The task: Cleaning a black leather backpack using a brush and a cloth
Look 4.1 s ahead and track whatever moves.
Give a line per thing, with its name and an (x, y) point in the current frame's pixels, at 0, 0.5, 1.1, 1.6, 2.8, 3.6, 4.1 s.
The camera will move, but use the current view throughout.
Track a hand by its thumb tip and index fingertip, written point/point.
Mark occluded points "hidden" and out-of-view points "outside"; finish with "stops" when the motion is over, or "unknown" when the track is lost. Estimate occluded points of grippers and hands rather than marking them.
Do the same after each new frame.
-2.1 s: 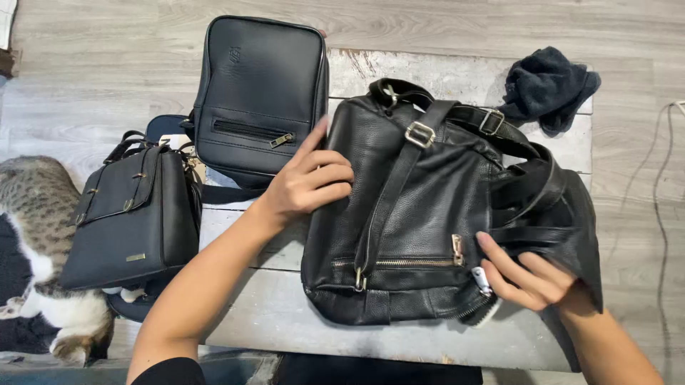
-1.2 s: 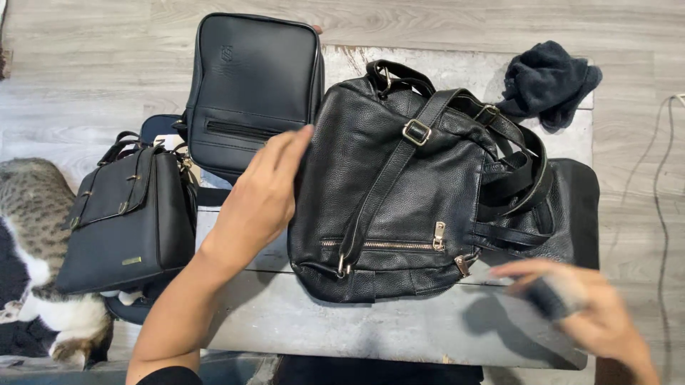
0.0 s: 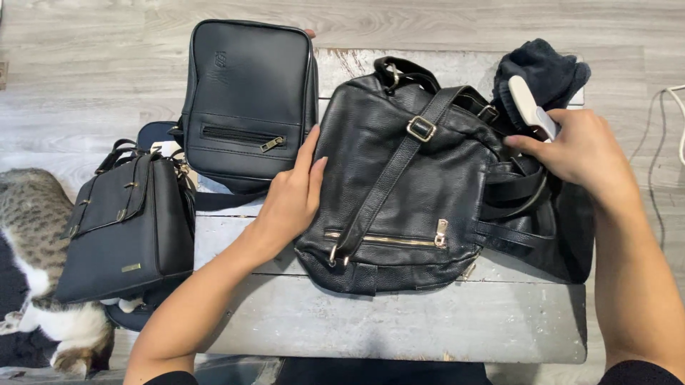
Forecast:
white brush with dark bristles: (533, 112) (602, 125) (558, 113) hidden (550, 298) (538, 193) (572, 182)
left hand: (323, 166)/(315, 128) (331, 170)/(323, 142) (377, 238)/(370, 212) (362, 269)/(379, 259) (366, 327)/(366, 323) (335, 202)/(303, 203) (332, 181)/(304, 195)
right hand: (508, 141)/(547, 149) (588, 136)/(594, 122) (538, 142)/(553, 103) (623, 268)/(675, 249) (543, 306)/(548, 303) (519, 201)/(533, 177) (575, 200)/(562, 188)

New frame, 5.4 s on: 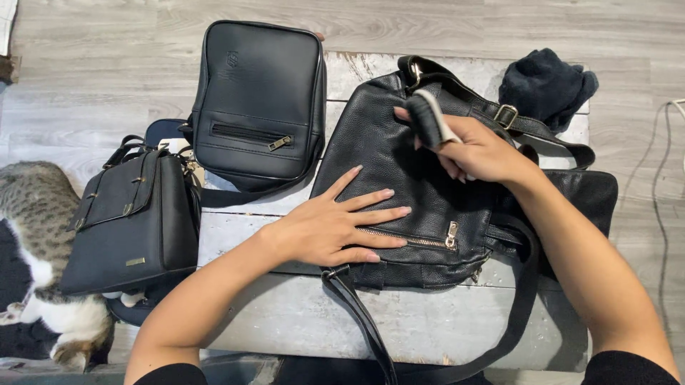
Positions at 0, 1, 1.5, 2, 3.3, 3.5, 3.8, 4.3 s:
black leather backpack: (422, 184) (422, 184) (422, 184) (422, 184) (412, 182) stops
white brush with dark bristles: (437, 124) (476, 148) (447, 127) (414, 134) (402, 116) (391, 117) (379, 111) (377, 111)
left hand: (375, 261)/(406, 245) (376, 261)/(405, 242) (375, 261)/(407, 234) (377, 259)/(402, 207) (320, 169)/(318, 175) (321, 169)/(312, 184) (314, 182)/(304, 213) (327, 193)/(319, 191)
right hand: (440, 150)/(400, 115) (495, 163)/(492, 169) (462, 149)/(463, 149) (425, 151)/(424, 150) (407, 132)/(401, 107) (401, 144)/(390, 113) (387, 130)/(376, 105) (388, 132)/(375, 112)

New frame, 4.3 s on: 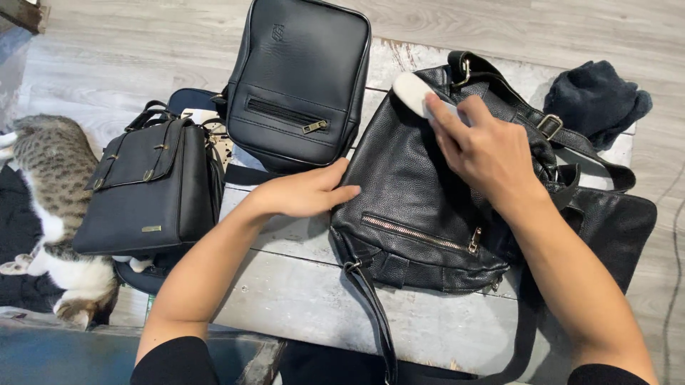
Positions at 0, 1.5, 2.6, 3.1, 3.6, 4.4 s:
white brush with dark bristles: (430, 104) (377, 199) (403, 208) (431, 168) (458, 112) (411, 209)
left hand: (366, 183)/(355, 179) (340, 229)/(318, 240) (343, 230)/(321, 239) (346, 228)/(319, 247) stops
right hand: (438, 127)/(428, 104) (394, 219)/(372, 203) (419, 223)/(396, 213) (449, 187)/(426, 167) (463, 132)/(455, 108) (426, 231)/(401, 205)

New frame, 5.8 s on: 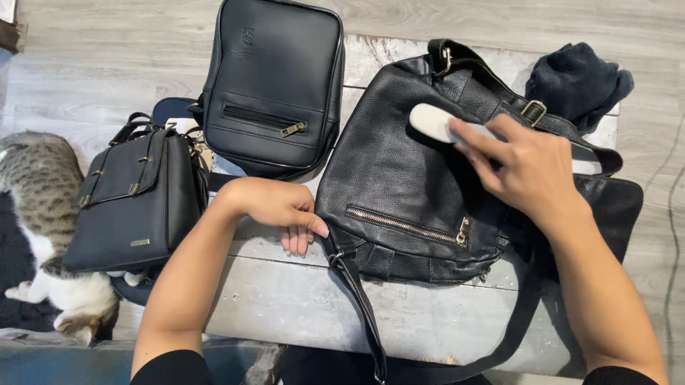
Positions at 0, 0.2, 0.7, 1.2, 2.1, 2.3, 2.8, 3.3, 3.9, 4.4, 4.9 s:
white brush with dark bristles: (452, 128) (464, 107) (430, 160) (449, 132) (413, 205) (407, 221) (432, 184) (424, 205) (434, 176) (423, 192) (419, 225)
left hand: (328, 231)/(304, 250) (327, 231)/(305, 252) (329, 231)/(306, 250) (340, 198)/(318, 236) (328, 181)/(311, 210) (325, 177)/(308, 202) (330, 177)/(308, 186) (375, 198)/(383, 167) (371, 190)/(382, 160) stops
right hand: (463, 146)/(452, 121) (468, 128)/(462, 104) (445, 180)/(424, 154) (456, 151)/(446, 127) (428, 225)/(410, 208) (420, 242)/(401, 223) (447, 207)/(431, 192) (442, 224)/(423, 208) (450, 203)/(430, 181) (434, 217)/(418, 198) (435, 245)/(413, 230)

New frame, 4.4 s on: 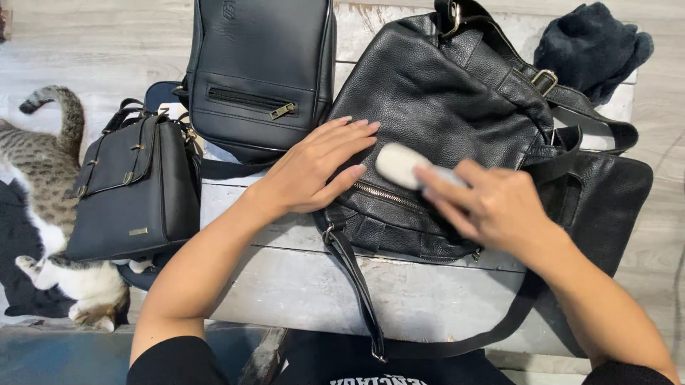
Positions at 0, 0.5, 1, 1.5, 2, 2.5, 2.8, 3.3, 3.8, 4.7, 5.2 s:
white brush with dark bristles: (421, 172) (417, 207) (457, 117) (455, 95) (479, 110) (495, 103) (471, 132) (438, 193) (435, 230) (466, 207) (471, 226)
left hand: (367, 170)/(378, 140) (368, 170)/(379, 140) (368, 170)/(381, 141) (369, 171)/(380, 142) (371, 173)/(382, 141) (372, 172)/(384, 142) (372, 172)/(383, 142) (376, 175)/(387, 143) (380, 194)/(396, 169) (378, 189)/(396, 167) (380, 189)/(397, 168)
right hand: (433, 199)/(416, 179) (433, 229)/(410, 213) (474, 145)/(451, 124) (467, 120)/(453, 101) (498, 145)/(480, 123) (508, 124)/(493, 107) (488, 152)/(471, 134) (456, 227)/(436, 200) (449, 255)/(429, 228) (475, 235)/(460, 207) (485, 256)/(466, 231)

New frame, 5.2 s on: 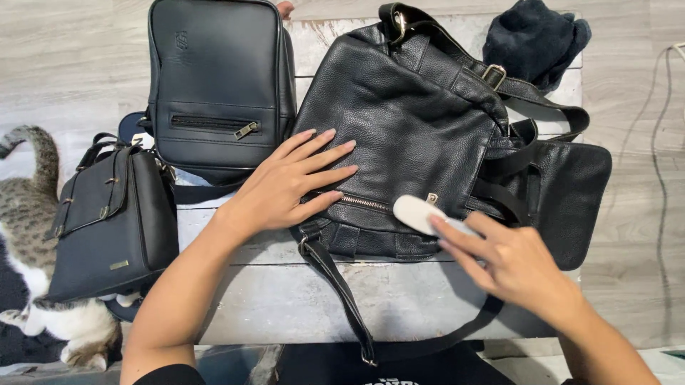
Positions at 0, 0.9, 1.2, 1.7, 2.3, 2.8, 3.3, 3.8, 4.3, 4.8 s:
white brush with dark bristles: (436, 221) (466, 195) (462, 208) (452, 219) (496, 126) (469, 141) (458, 105) (435, 106) (385, 111) (388, 81)
right hand: (451, 249)/(432, 227) (477, 229)/(462, 188) (477, 235)/(459, 197) (471, 245)/(445, 213) (500, 153)/(487, 121) (484, 168)/(463, 135) (469, 130)/(451, 101) (447, 125)/(429, 98) (395, 132)/(375, 112) (400, 108)/(378, 90)

